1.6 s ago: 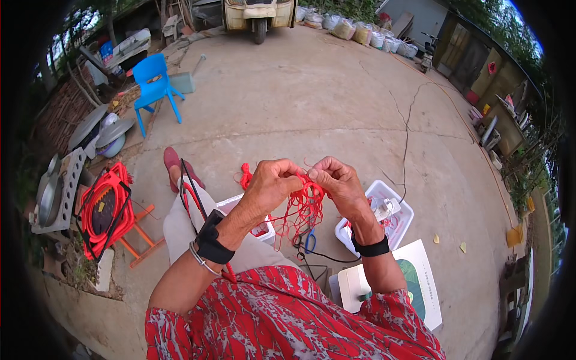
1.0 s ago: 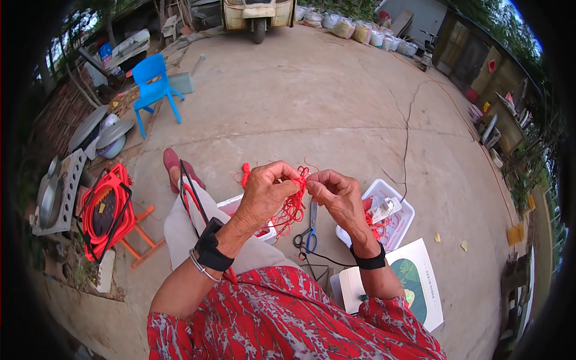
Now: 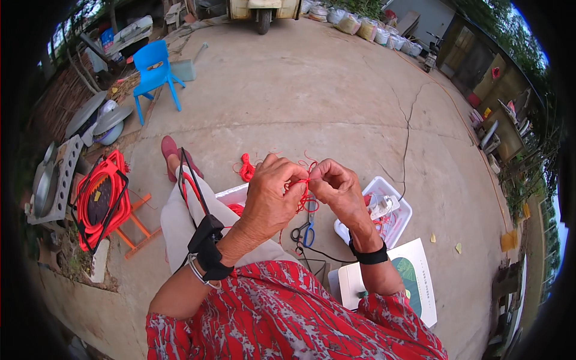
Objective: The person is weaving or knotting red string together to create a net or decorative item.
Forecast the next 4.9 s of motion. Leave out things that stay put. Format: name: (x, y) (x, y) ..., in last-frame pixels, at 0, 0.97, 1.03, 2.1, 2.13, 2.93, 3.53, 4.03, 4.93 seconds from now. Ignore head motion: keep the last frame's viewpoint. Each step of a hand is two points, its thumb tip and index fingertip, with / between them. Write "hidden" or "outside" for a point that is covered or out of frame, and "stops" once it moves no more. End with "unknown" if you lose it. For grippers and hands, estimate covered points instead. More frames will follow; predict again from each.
tangled red string: (304, 191) (313, 171) (314, 168) (300, 154) (293, 154) (309, 147) (324, 158) (309, 165) (308, 168)
left hand: (300, 184)/(301, 179) (251, 141)/(255, 146) (239, 128)/(246, 133) (288, 53)/(302, 55) (290, 53)/(304, 56) (283, 47)/(287, 51) (317, 153)/(315, 155) (315, 141)/(313, 148) (312, 137)/(311, 141)
right hand: (313, 180)/(314, 182) (354, 162)/(352, 165) (354, 161)/(352, 163) (330, 163)/(327, 152) (323, 160)/(319, 149) (327, 136)/(320, 138) (338, 131)/(333, 136) (333, 146)/(328, 144) (325, 139)/(324, 145)

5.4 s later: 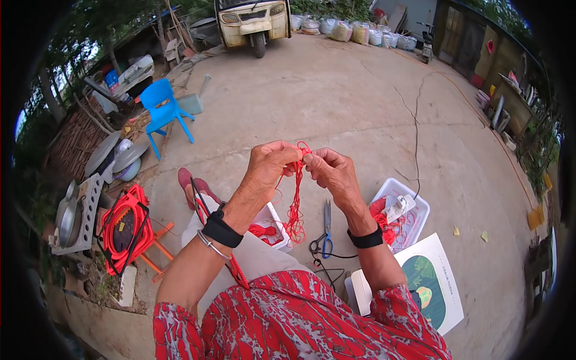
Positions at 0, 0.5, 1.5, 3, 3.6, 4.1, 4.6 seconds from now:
tangled red string: (298, 180) (301, 180) (315, 173) (314, 225) (302, 211) (315, 196) (317, 189)
left hand: (297, 152)/(298, 155) (293, 152)/(298, 158) (248, 136)/(249, 134) (309, 214)/(308, 217) (290, 189)/(294, 191) (271, 189)/(275, 194) (259, 190)/(262, 196)
right hand: (312, 155)/(310, 161) (315, 158)/(317, 159) (405, 112)/(398, 109) (480, 130)/(475, 126) (331, 190)/(326, 182) (335, 178)/(334, 176) (355, 165)/(354, 166)

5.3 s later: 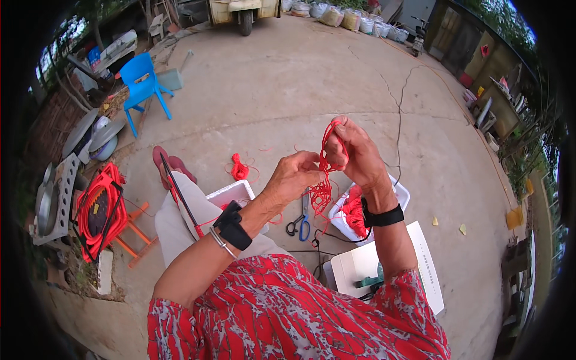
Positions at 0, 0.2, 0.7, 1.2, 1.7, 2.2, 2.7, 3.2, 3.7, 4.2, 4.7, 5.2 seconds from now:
tangled red string: (324, 175) (324, 177) (321, 187) (302, 178) (292, 177) (286, 171) (285, 174) (266, 177) (248, 172) (252, 179) (246, 179) (242, 170)
left hand: (323, 173)/(325, 167) (323, 175)/(324, 174) (325, 174)/(329, 172) (311, 161)/(312, 164) (301, 150)/(300, 152) (292, 148)/(293, 152) (286, 144)/(290, 149) (258, 125)/(260, 135) (248, 124)/(247, 126) (249, 141)/(245, 144) (255, 137)/(260, 145) (244, 123)/(246, 132)
right hand: (341, 125)/(337, 130) (350, 124)/(347, 132) (351, 125)/(351, 135) (349, 131)/(349, 137) (309, 162)/(308, 158) (319, 149)/(314, 150) (315, 148)/(314, 148) (308, 144)/(307, 144) (311, 149)/(303, 144) (308, 144)/(306, 147) (319, 134)/(309, 139) (332, 121)/(322, 128)

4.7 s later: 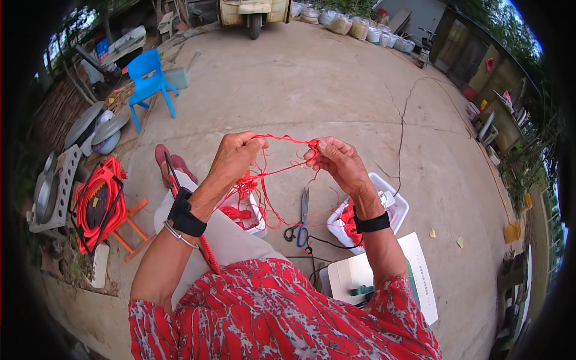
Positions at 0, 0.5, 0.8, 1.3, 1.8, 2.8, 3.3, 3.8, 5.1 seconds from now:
tangled red string: (249, 183) (246, 174) (248, 173) (242, 171) (249, 178) (261, 197) (259, 194) (260, 199) (259, 200)
left hand: (260, 141)/(265, 149) (251, 127)/(252, 136) (253, 131)/(255, 143) (245, 123)/(247, 125) (270, 129)/(280, 139) (269, 143)/(272, 153) (273, 140)/(276, 151) (279, 146)/(283, 155) (291, 160)/(293, 165)
right hand: (323, 142)/(314, 146) (337, 129)/(327, 136) (363, 116)/(357, 128) (383, 125)/(379, 134) (338, 153)/(334, 158) (322, 159)/(310, 163) (319, 169)/(320, 171) (334, 165)/(336, 170) (303, 168)/(301, 158)

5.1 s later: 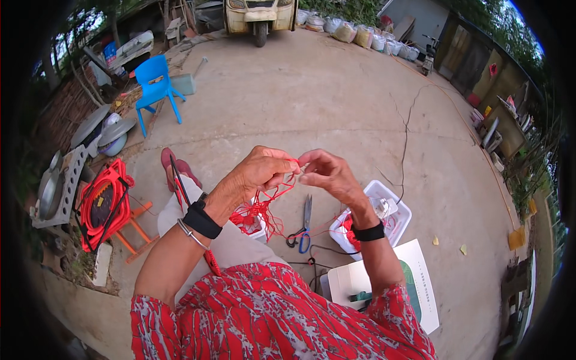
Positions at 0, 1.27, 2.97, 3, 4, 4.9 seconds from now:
tangled red string: (263, 203) (263, 206) (260, 203) (259, 202) (255, 193) (251, 188)
left hand: (295, 165)/(296, 170) (289, 169)/(291, 171) (277, 163)/(277, 164) (277, 163)/(277, 163) (262, 164)/(268, 165) (251, 160)/(251, 160)
right hand: (306, 173)/(305, 164) (339, 157)/(338, 164) (352, 159)/(348, 157) (360, 155)/(357, 153) (471, 130)/(471, 126) (438, 169)/(438, 164)

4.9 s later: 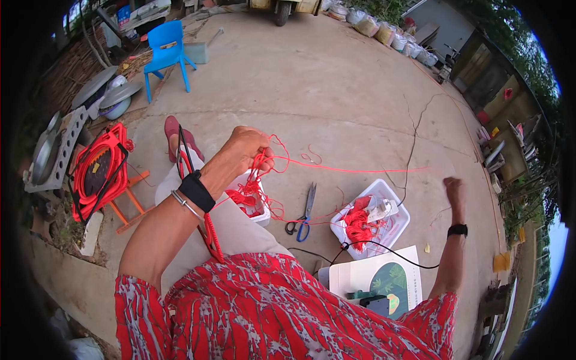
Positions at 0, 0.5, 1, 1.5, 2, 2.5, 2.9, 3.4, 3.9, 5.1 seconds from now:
tangled red string: (258, 171) (265, 185) (258, 175) (261, 167) (254, 168) (253, 166) (250, 166) (248, 166) (256, 155) (311, 197)
left hand: (265, 142)/(265, 142) (283, 145)/(282, 148) (255, 125)/(255, 126) (266, 132)/(265, 135) (270, 130)/(269, 132) (269, 123)/(265, 124) (265, 122)/(260, 124) (262, 119)/(258, 120) (254, 128)/(253, 127) (301, 193)/(307, 184)
right hand: (443, 178)/(444, 173) (295, 177)/(293, 170) (418, 191)/(415, 194) (413, 214)/(412, 215) (309, 194)/(306, 192) (271, 203)/(270, 196) (259, 196)/(260, 189) (260, 198)/(259, 194) (386, 165)/(376, 166) (479, 143)/(471, 138)

